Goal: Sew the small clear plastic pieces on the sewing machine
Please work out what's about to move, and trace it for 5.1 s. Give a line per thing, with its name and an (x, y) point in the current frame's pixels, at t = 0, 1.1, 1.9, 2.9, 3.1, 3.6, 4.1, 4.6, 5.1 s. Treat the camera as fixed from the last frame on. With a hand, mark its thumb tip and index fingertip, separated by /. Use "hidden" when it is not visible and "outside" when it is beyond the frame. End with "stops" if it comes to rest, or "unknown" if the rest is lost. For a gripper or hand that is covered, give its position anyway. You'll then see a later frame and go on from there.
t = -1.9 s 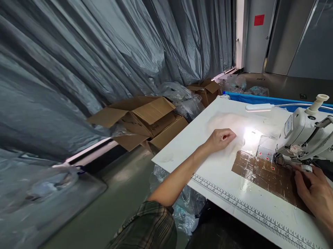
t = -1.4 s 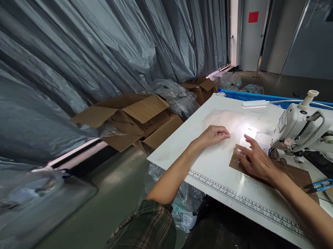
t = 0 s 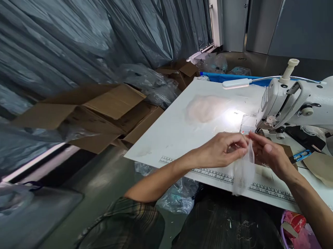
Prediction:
small translucent plastic piece: (243, 168) (245, 145) (245, 152) (247, 146) (249, 147) stops
left hand: (245, 148)/(244, 150) (233, 132)/(237, 132) (251, 146)/(249, 147) (247, 143)/(247, 140) (246, 148)/(243, 149) (249, 145)/(248, 146) (248, 150)/(245, 151) (250, 151)/(246, 151) (248, 148)/(246, 149)
right hand: (257, 147)/(246, 136) (262, 140)/(261, 141) (253, 148)/(252, 150) (254, 144)/(252, 139) (257, 146)/(251, 139) (259, 146)/(251, 140) stops

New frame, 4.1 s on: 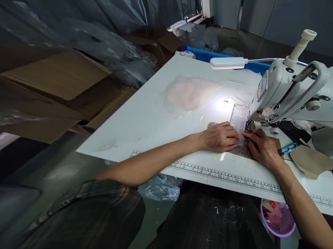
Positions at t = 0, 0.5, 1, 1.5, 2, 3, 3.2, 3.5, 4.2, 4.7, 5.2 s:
small translucent plastic piece: (240, 140) (241, 141) (241, 140) (240, 141) (240, 138) (238, 140) (238, 138) (237, 138) (243, 134) (243, 132) (245, 129)
left hand: (238, 143)/(234, 144) (239, 145)/(235, 145) (238, 141)/(235, 143) (237, 142)/(235, 143) (237, 141)/(233, 143) (239, 151)/(238, 133) (238, 150)/(236, 133) (238, 150)/(236, 134) (240, 136)/(241, 129) (243, 133)/(242, 127) (244, 133)/(241, 127)
right hand: (249, 140)/(241, 133) (248, 141)/(241, 134) (251, 141)/(241, 134) (249, 142)/(240, 134) (258, 139)/(248, 134) (247, 148)/(238, 142) (247, 148)/(238, 142) (247, 148)/(238, 143) (249, 145)/(240, 139) (250, 144)/(241, 137) (250, 142)/(242, 137)

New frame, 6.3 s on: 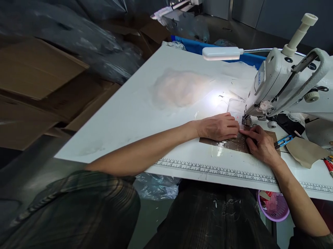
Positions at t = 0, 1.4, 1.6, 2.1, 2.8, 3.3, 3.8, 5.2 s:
small translucent plastic piece: (240, 133) (240, 131) (241, 131) (241, 129) (241, 123) (241, 120) (241, 115) hidden
left hand: (236, 136)/(235, 136) (232, 139)/(236, 139) (233, 139)/(236, 138) (233, 137)/(236, 135) (235, 136)/(237, 127) (236, 136)/(237, 123) (239, 123)/(240, 112) (189, 95)/(187, 92)
right hand: (248, 137)/(239, 131) (248, 137)/(239, 131) (247, 137)/(239, 131) (246, 134)/(240, 127) (246, 133)/(242, 126) (256, 122)/(253, 128) (260, 134)/(258, 132) (254, 140)/(252, 132)

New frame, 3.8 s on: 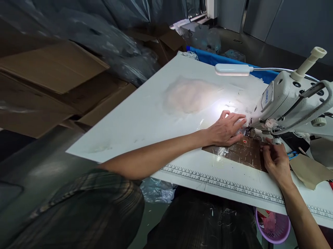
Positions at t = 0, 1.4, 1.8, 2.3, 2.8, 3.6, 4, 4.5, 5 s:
small translucent plastic piece: hidden hidden (215, 134) (225, 140) (221, 143) (236, 151) (231, 147) (229, 145) (232, 133)
left hand: (243, 134)/(245, 123) (197, 102)/(196, 100) (216, 130)/(210, 135) (220, 131)/(220, 130) (223, 133)/(225, 134) (231, 140)/(233, 141) (232, 136)/(234, 138) (236, 134)/(232, 136) (239, 113)/(242, 111)
right hand: (264, 147)/(262, 144) (257, 153)/(256, 143) (258, 152)/(255, 143) (260, 150)/(256, 143) (260, 152)/(254, 145) (245, 164)/(238, 154) (241, 142)/(246, 140) (240, 149)/(240, 143) (247, 139)/(246, 138)

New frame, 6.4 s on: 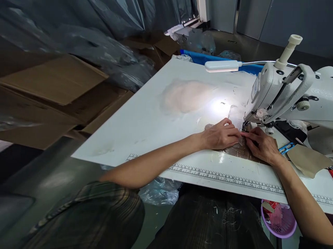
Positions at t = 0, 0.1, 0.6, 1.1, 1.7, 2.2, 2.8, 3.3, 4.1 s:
left hand: (239, 140)/(236, 143) (238, 139)/(236, 143) (238, 138)/(236, 140) (238, 139)/(236, 140) (238, 139)/(236, 141) (238, 130)/(235, 131) (239, 134)/(238, 131) (239, 133)/(242, 130) (239, 132)/(243, 128)
right hand: (247, 139)/(240, 133) (247, 139)/(240, 133) (247, 139)/(240, 134) (248, 139)/(240, 132) (249, 142)/(240, 137) (247, 145)/(239, 141) (247, 146)/(239, 141) (246, 145)/(238, 138) (246, 144)/(239, 138)

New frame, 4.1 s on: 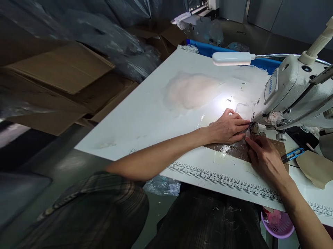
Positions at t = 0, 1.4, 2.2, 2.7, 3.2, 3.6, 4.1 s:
small translucent plastic piece: (245, 136) (246, 140) (247, 134) (247, 130) (247, 127) (249, 119) (257, 99)
left hand: (245, 133)/(249, 129) (241, 145)/(240, 145) (241, 144)/(243, 139) (244, 142)/(244, 132) (245, 140)/(245, 129) (244, 130)/(250, 120) (257, 93)/(250, 101)
right hand: (251, 147)/(245, 139) (253, 145)/(245, 138) (251, 142)/(247, 133) (258, 136)/(252, 134) (264, 146)/(268, 132) (263, 151)/(263, 137) (262, 151)/(259, 141)

